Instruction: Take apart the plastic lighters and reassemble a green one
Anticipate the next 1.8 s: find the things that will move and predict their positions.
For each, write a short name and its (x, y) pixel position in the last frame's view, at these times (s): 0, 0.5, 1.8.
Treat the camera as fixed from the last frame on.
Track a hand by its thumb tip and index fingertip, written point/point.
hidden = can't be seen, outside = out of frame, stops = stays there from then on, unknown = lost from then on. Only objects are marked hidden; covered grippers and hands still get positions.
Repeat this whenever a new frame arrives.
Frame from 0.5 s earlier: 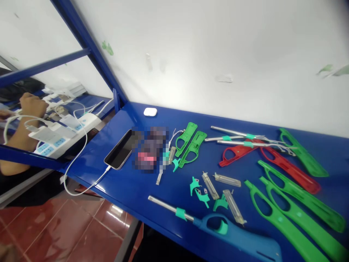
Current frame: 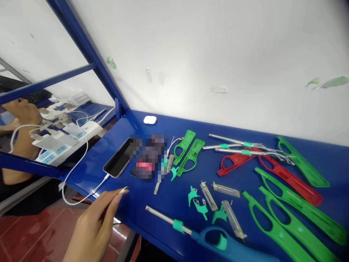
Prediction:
white charging cable: (124, 191) (136, 185) (137, 178)
left hand: (119, 198)/(125, 189) (131, 190)/(135, 185) (135, 180)/(138, 180)

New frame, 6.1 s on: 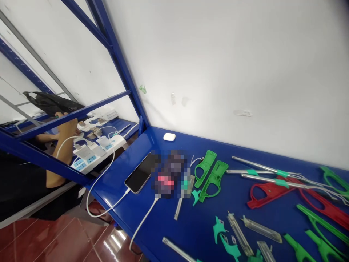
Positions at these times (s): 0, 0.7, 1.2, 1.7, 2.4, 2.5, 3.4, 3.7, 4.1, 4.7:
blue plastic lighter: (180, 252) (180, 252) (180, 252) outside outside stops

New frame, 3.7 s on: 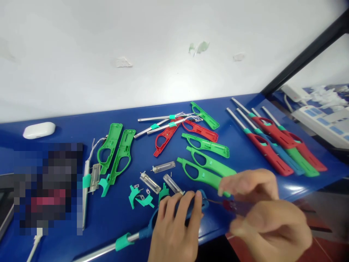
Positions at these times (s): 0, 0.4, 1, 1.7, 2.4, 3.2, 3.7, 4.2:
blue plastic lighter: (166, 216) (165, 216) (166, 216) (167, 218) (170, 216) (171, 214) (178, 210) (184, 213)
dark red screwdriver: (232, 207) (230, 195) (282, 197) (258, 200) (257, 188) (228, 165) hidden hidden
left hand: (193, 211)/(201, 195) (194, 210)/(201, 195) (195, 211)/(201, 196) (190, 209)/(197, 209) (189, 209)/(196, 208) (189, 204)/(193, 206) (190, 203)/(194, 212) (147, 245)/(157, 223)
right hand: (235, 203)/(239, 218) (231, 196)/(233, 193) (273, 205)/(253, 189) (219, 200)/(201, 199) (226, 201)/(201, 204) (188, 182)/(179, 191) (182, 177)/(165, 179) (216, 221)/(202, 200)

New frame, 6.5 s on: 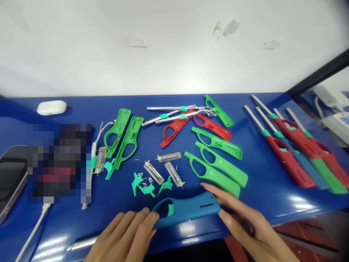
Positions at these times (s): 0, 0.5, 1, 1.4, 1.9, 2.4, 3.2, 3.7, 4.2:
blue plastic lighter: (183, 210) (183, 223) (180, 217) (184, 225) (182, 233) (186, 236) (166, 240) stops
dark red screwdriver: (246, 226) (245, 230) (243, 224) (241, 219) (245, 219) hidden hidden hidden hidden
blue lighter casing half: hidden (192, 219) (186, 203) (187, 208) (187, 199) (187, 199) (187, 199) hidden hidden
clear fuel tank: hidden hidden (201, 212) (201, 212) (199, 218) (200, 211) (190, 182) (164, 210) (162, 204)
metal nozzle tube with wires: hidden hidden hidden hidden (85, 255) (84, 257) (84, 244) (58, 245) (58, 245)
right hand: (222, 216)/(212, 190) (218, 209)/(204, 191) unknown

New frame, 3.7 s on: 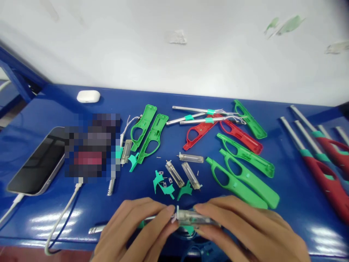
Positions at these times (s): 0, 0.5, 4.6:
clear fuel tank: (194, 218) (193, 213) (178, 171)

